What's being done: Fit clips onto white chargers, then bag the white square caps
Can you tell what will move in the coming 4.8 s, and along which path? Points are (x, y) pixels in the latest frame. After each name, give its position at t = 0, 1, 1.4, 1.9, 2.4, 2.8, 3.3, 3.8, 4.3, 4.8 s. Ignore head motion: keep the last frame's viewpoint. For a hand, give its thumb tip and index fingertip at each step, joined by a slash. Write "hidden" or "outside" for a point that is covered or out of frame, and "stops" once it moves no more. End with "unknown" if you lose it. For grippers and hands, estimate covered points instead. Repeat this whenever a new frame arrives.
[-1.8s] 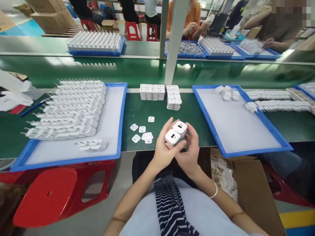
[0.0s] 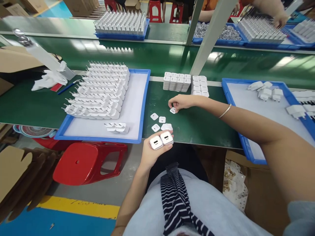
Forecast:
pair of white chargers: (161, 140) (178, 144) (179, 145) (180, 145) (174, 142) (159, 143) (156, 144) (164, 145) (170, 147) (169, 149)
white square cap: (173, 110) (186, 138) (187, 139) (187, 138) (181, 136) (163, 139) (160, 140) hidden hidden hidden
white square cap: (162, 119) (162, 119) (162, 119) (162, 119) (162, 119) (162, 119) (165, 120) (172, 139) (176, 145) (171, 149)
left hand: (174, 146)/(169, 132) (182, 144)/(183, 129) (182, 144)/(185, 130) (183, 144)/(187, 130) (183, 145)/(182, 130) (168, 145)/(163, 133) (165, 146)/(161, 134) (171, 145)/(169, 132) (177, 145)/(177, 133) (176, 144)/(177, 134)
right hand: (176, 112)/(172, 110) (187, 141)/(188, 134) (186, 143)/(187, 134) (186, 142)/(187, 132) (181, 139)/(183, 132) (165, 122)/(166, 117) (166, 119)/(165, 120) (173, 139)/(171, 134) (177, 145)/(173, 141) (172, 148)/(170, 148)

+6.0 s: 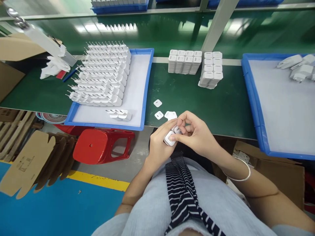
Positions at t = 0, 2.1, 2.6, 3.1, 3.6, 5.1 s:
pair of white chargers: (172, 136) hidden hidden (133, 96) stops
pair of white chargers: (305, 73) (305, 73) outside (206, 116) (168, 126) (183, 127)
right hand: (170, 139)/(179, 129) (286, 91)/(280, 87) (300, 63)/outside (200, 126)/(223, 103) (168, 136)/(176, 117) (205, 115)/(203, 107)

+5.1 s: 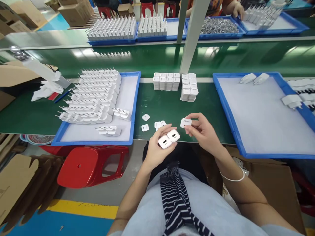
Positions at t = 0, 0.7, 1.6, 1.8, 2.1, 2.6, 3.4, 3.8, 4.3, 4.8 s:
pair of white chargers: (169, 139) (173, 142) (173, 144) (174, 145) (174, 145) (170, 145) (147, 150) (145, 146) (160, 143) (164, 143)
white square cap: (186, 123) (178, 139) (177, 140) (177, 141) (178, 141) (174, 142) (155, 145) (156, 139) (168, 135) (170, 136)
white square cap: hidden hidden hidden hidden hidden hidden (159, 122) (165, 135) (165, 146) (167, 146)
left hand: (177, 144)/(173, 126) (178, 147)/(174, 126) (178, 148)/(173, 127) (179, 148)/(173, 127) (180, 149)/(171, 126) (180, 150)/(165, 126) (160, 152)/(152, 138) (162, 146)/(150, 131) (178, 149)/(159, 126) (177, 145)/(162, 127)
right hand: (185, 128)/(183, 121) (180, 141)/(173, 133) (179, 143)/(177, 135) (179, 144)/(181, 133) (178, 145)/(187, 132) (175, 145)/(185, 134) (161, 124)/(161, 125) (165, 138)/(164, 132) (167, 148)/(168, 144) (167, 148)/(170, 144)

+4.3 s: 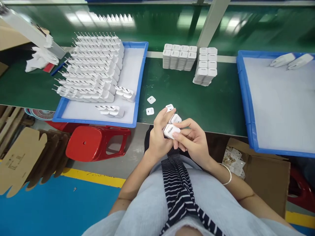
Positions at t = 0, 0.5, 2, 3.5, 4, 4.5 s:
pair of white chargers: (172, 127) (175, 127) (168, 130) hidden (82, 111) (82, 111)
pair of white chargers: (292, 61) (292, 61) (292, 61) (292, 61) (283, 57) (279, 62)
white square cap: (172, 131) (174, 131) (164, 134) hidden hidden hidden
right hand: (174, 133)/(176, 130) (175, 134)/(177, 130) (170, 132)/(180, 134) (274, 78)/(281, 72) (293, 50)/(297, 54) (271, 58)/(307, 47)

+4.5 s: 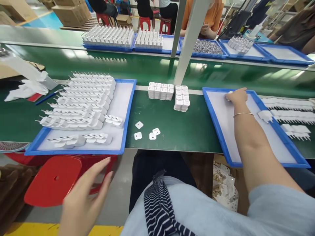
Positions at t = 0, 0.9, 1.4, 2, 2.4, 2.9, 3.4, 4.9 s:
pair of white chargers: (231, 96) (150, 148) (137, 161) (146, 160) (156, 163) (162, 164) (163, 163) (164, 167)
white square cap: (157, 132) (157, 132) (157, 132) (158, 142) (169, 145) (170, 160) (170, 159) (170, 163)
left hand: (113, 178)/(112, 160) (161, 151)/(154, 135) (148, 166)/(145, 153) (156, 167)/(155, 152) (165, 168)/(165, 153) (171, 169)/(172, 153) (172, 168)/(172, 153) (172, 173)/(175, 156)
right hand: (226, 93)/(244, 88) (153, 162)/(159, 142) (160, 138)/(157, 134) (159, 146)/(150, 141) (171, 150)/(165, 142) (175, 161)/(165, 155) (174, 160)/(165, 156) (173, 165)/(174, 153)

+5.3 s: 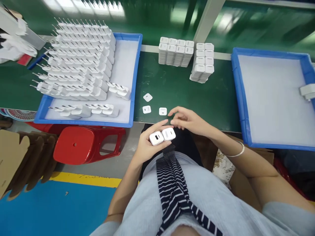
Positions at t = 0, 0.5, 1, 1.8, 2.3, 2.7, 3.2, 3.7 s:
pair of white chargers: (162, 136) (154, 140) (154, 141) (170, 140) (172, 142) (174, 143) (177, 146) (176, 145)
white square cap: (169, 134) (160, 137) (160, 138) hidden hidden hidden hidden (185, 146)
white square cap: (163, 111) (163, 113) (176, 110) (170, 140) (173, 142) (173, 143) (175, 146) (171, 146)
left hand: (172, 144)/(169, 124) (163, 146)/(157, 130) (165, 148)/(154, 133) (188, 148)/(177, 129) (187, 149)/(177, 129) (188, 151)/(177, 132) (189, 153)/(180, 134) (186, 155)/(178, 129)
right hand: (171, 124)/(171, 118) (163, 117)/(165, 112) (173, 113)/(168, 108) (178, 141)/(166, 141) (178, 141)/(164, 142) (179, 143)/(176, 137) (180, 146)/(179, 135) (173, 145)/(177, 133)

